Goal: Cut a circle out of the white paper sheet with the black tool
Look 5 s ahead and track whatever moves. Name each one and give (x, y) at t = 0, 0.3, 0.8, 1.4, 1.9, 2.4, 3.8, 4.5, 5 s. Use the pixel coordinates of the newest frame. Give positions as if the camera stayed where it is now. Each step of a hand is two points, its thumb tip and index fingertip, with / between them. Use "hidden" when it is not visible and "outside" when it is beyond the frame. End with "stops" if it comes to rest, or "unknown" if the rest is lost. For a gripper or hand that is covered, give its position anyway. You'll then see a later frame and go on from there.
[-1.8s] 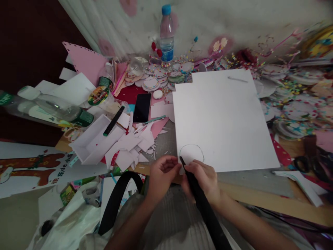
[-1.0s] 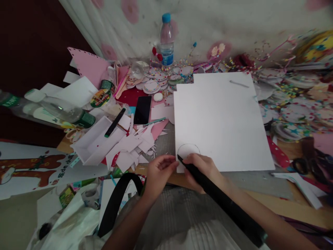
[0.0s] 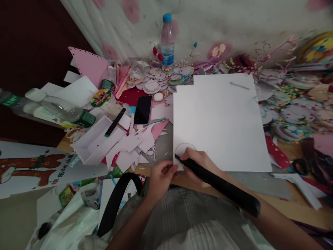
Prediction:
large white paper sheet with drawn circle: (218, 124) (219, 120) (218, 118) (219, 117) (219, 116) (218, 116) (220, 116) (218, 116) (218, 119)
black cutting tool: (219, 185) (204, 168) (208, 168) (215, 169) (208, 182) (208, 175) (235, 160) (237, 160) (235, 158)
left hand: (179, 164)/(177, 166) (173, 154)/(173, 156) (173, 153)/(172, 155) (172, 152)/(172, 155) (172, 152)/(171, 155) (171, 152)/(171, 155) (175, 148)/(173, 152) stops
right hand: (187, 167)/(186, 164) (182, 154)/(181, 151) (182, 153)/(181, 151) (186, 155)/(185, 152) (183, 159)/(181, 158) (183, 158)/(182, 159) (199, 153)/(200, 148) stops

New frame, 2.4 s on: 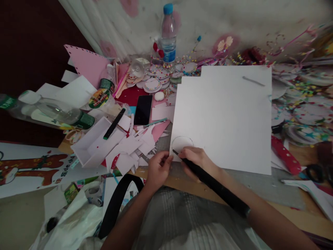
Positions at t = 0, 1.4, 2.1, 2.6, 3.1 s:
black cutting tool: (212, 183) (243, 170) (246, 169) (243, 167) (242, 168)
left hand: (173, 156)/(172, 158) (177, 153)/(174, 156) (176, 156)/(176, 155) (175, 154)/(175, 155) (174, 151)/(172, 151)
right hand: (185, 163)/(184, 164) (203, 160)/(203, 154) stops

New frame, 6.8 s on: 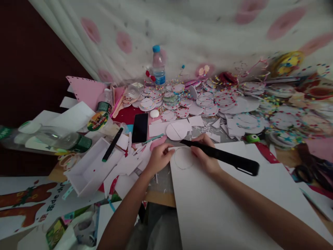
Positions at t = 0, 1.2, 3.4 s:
large white paper sheet with drawn circle: (237, 201) (240, 194) (225, 195)
black cutting tool: (221, 156) (227, 156) (178, 122)
left hand: (177, 151)/(176, 149) (180, 143)/(177, 150) (170, 150)/(175, 157)
right hand: (191, 146)/(194, 144) (196, 134)/(202, 126) (176, 126)/(178, 129)

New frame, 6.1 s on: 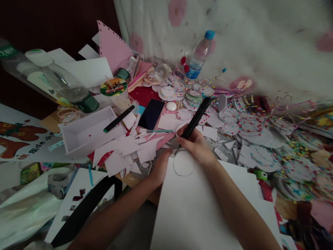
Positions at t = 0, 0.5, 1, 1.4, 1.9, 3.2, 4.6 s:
large white paper sheet with drawn circle: (214, 214) (214, 214) (213, 214) (213, 213) (213, 217) (216, 198) (216, 198)
black cutting tool: (194, 124) (196, 123) (200, 124) (211, 125) (220, 167) (209, 155) (209, 154)
right hand: (175, 139)/(180, 135) (176, 138)/(182, 135) (179, 136)/(186, 134) (187, 134)/(193, 132) (209, 148)/(211, 135) (216, 147)/(210, 138) (217, 151)/(209, 136)

